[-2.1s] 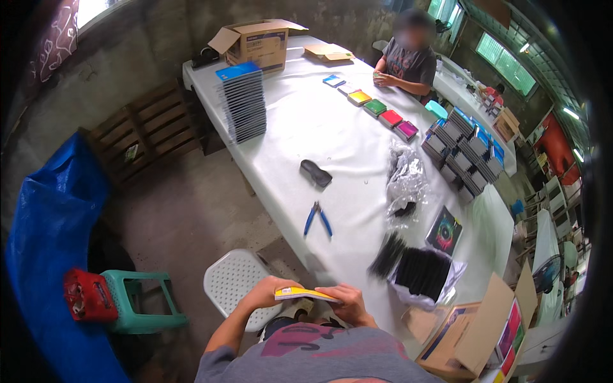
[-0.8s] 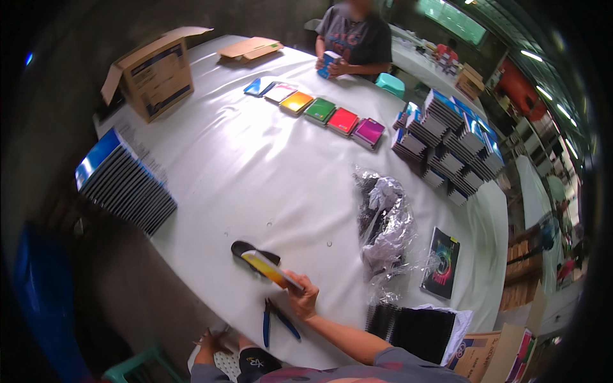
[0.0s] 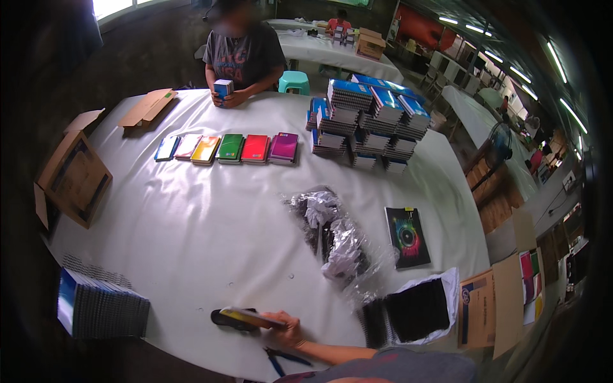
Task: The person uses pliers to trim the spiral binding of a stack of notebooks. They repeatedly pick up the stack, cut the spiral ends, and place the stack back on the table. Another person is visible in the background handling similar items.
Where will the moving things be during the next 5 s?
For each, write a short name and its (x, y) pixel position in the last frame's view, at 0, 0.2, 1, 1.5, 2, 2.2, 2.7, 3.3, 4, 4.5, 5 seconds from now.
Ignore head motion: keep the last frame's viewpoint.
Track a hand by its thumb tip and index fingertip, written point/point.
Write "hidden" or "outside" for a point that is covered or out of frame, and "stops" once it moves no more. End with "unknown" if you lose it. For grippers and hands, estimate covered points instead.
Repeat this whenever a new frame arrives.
yellow-orange notebook: (253, 319) (260, 310) (217, 354) (220, 347) (223, 351) (215, 350) (214, 352) (226, 354) (224, 352) (228, 347) (228, 348)
black spiral coil: hidden hidden hidden hidden hidden hidden hidden hidden (234, 288) (270, 363) (271, 362)
left hand: (220, 365)/(207, 357) (181, 371)/(167, 368) (229, 356)/(223, 357) (235, 355)/(227, 352) (243, 359)/(222, 350) (237, 355)/(217, 347) (236, 355)/(215, 352) (249, 354)/(228, 352) (249, 352)/(229, 350) stops
right hand: (271, 324)/(263, 314) (278, 318)/(272, 309) (232, 362)/(225, 354) (293, 364)/(299, 351) (277, 371)/(285, 359) outside (381, 310)/(388, 295) (401, 317)/(405, 296) (238, 292)/(227, 276) (255, 363)/(245, 360) (258, 360)/(248, 355)

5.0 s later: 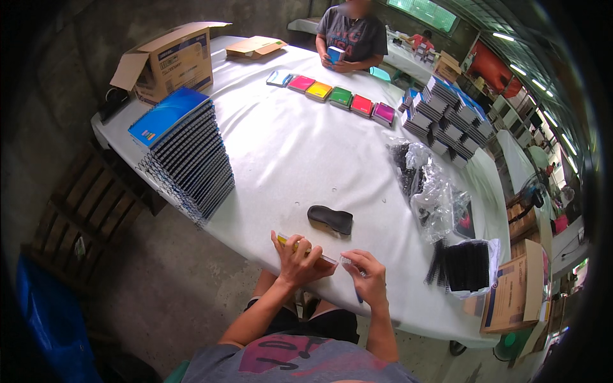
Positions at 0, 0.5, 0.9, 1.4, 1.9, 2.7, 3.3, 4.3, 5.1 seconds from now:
yellow-orange notebook: (308, 254) (306, 255) (306, 258) (311, 256) (318, 254) (320, 263) (321, 260) (316, 275) (318, 276)
black spiral coil: (362, 267) (355, 268) (350, 270) (355, 272) (360, 268) (362, 279) (365, 285) (344, 291) (342, 287)
black block tool: (330, 219) (330, 219) (330, 219) (330, 219) (330, 219) (330, 219) (330, 219) (352, 285) (353, 284)
left hand: (331, 262)/(317, 252) (329, 263)/(317, 252) (328, 260)/(317, 250) (334, 264)/(325, 250) (341, 265)/(330, 249) (336, 274)/(331, 254) (337, 272)/(325, 256) (330, 281)/(309, 263) (324, 278)/(310, 261)
right hand: (345, 266)/(342, 255) (339, 267)/(335, 259) (334, 268)/(335, 262) (339, 271)/(342, 262) (345, 269)/(347, 263) (353, 274)/(353, 267) (341, 275)/(346, 274) (348, 285)/(343, 278) (348, 279)/(344, 269)

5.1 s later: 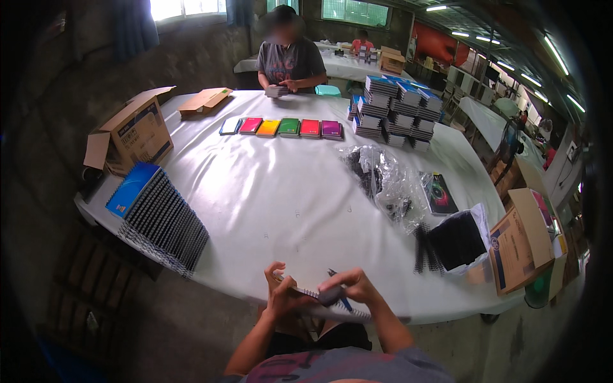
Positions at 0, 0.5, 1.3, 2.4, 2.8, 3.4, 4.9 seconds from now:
yellow-orange notebook: (305, 297) (300, 293) (308, 290) (313, 293) (312, 294) (309, 279) (306, 277)
black spiral coil: (330, 302) (325, 297) (323, 290) (321, 292) (320, 294) (318, 272) (314, 270)
black block tool: (331, 295) (351, 193) (321, 274) (296, 284) (298, 278) (354, 243) (353, 249)
blue-handled pliers: (343, 290) (343, 290) (343, 290) (343, 290) (343, 290) (343, 290) (448, 219)
left hand: (311, 297)/(292, 286) (311, 294)/(290, 279) (309, 288)/(295, 276) (316, 296)/(285, 268) (317, 299)/(289, 268) (283, 265)/(284, 261) (291, 278)/(290, 270)
right hand: (331, 292)/(322, 284) (347, 203)/(341, 186) (324, 278)/(315, 269) (303, 279)/(292, 274) (299, 280)/(291, 272) (367, 246)/(361, 234) (452, 219)/(451, 201)

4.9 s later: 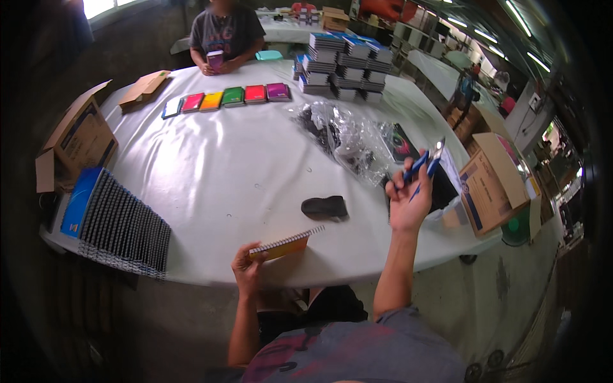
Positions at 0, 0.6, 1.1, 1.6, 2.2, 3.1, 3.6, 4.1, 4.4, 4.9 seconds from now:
yellow-orange notebook: (281, 249) (235, 223) (227, 225) (232, 222) (245, 213) (236, 281) (248, 292) (210, 302) (132, 175) (84, 176)
black spiral coil: (287, 240) (240, 215) (233, 214) (236, 211) (247, 203) (239, 268) (252, 278) (207, 241) (174, 209) (99, 180)
blue-handled pliers: (423, 167) (328, 149) (242, 249) (247, 248) (330, 238) (307, 247) (283, 239) stops
left hand: (266, 254)/(263, 246) (225, 236)/(214, 234) (222, 225)/(210, 225) (230, 232)/(219, 219) (227, 222)/(221, 214) (200, 278)/(183, 266) (203, 312)/(173, 302) (208, 339)/(182, 336) unknown
right hand: (425, 167)/(421, 149) (354, 167)/(344, 129) (270, 255)/(252, 222) (265, 255)/(248, 226) (324, 247)/(324, 222) (302, 257)/(301, 230) (268, 284)/(263, 234) (218, 302)/(180, 262) (127, 144)/(140, 114) (77, 154)/(89, 129)

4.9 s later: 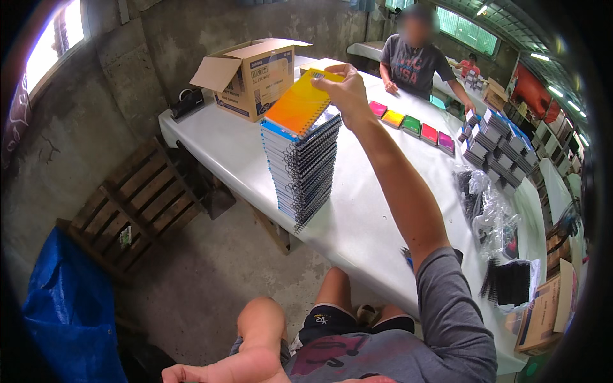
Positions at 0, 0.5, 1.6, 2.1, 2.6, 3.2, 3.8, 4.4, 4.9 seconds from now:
yellow-orange notebook: (303, 102) (293, 120) (290, 119) (289, 123) (293, 126) (283, 126) (302, 146) (328, 151) (353, 155)
black spiral coil: (316, 116) (310, 131) (303, 132) (297, 138) (310, 135) (295, 134) (312, 159) (337, 166) (361, 168)
tall stack of blue spiral notebooks: (302, 168) (302, 168) (307, 167) (306, 169) (299, 169) (292, 168) (307, 186) (329, 194) (344, 195)
right hand: (311, 81)/(327, 72) (318, 90)/(330, 88) (333, 102)/(337, 95) (327, 108)/(331, 100) (319, 230)/(315, 224) (308, 230)/(309, 222) (316, 239)/(318, 236) (334, 252)/(334, 247) (350, 260)/(348, 252)

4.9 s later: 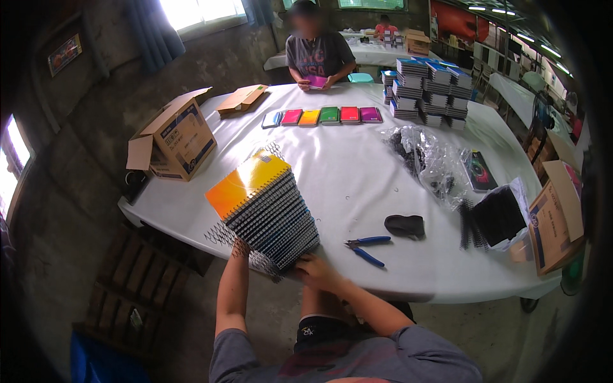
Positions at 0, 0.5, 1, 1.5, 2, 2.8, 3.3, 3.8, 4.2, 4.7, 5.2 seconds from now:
blue-handled pliers: (365, 247) (364, 246) (360, 258) (316, 280) (302, 279) (300, 279) (303, 275) stops
left hand: (246, 208)/(256, 208) (226, 234)/(239, 227) (286, 271)/(276, 270) (279, 272)/(279, 271) (276, 271)/(279, 274) (276, 272)/(278, 274) (276, 278)/(279, 275) (277, 278)/(279, 276) (278, 280)/(276, 276) (275, 279)/(277, 276) (266, 285)/(274, 277)
right hand: (303, 272)/(298, 265) (354, 259)/(360, 236) (356, 268)/(360, 248) (325, 288)/(317, 268) (311, 289)/(306, 270) (310, 285)/(306, 273) (310, 283)/(306, 266) (308, 284)/(302, 268) (311, 282)/(305, 264) (308, 281)/(302, 267) (308, 279)/(303, 262)

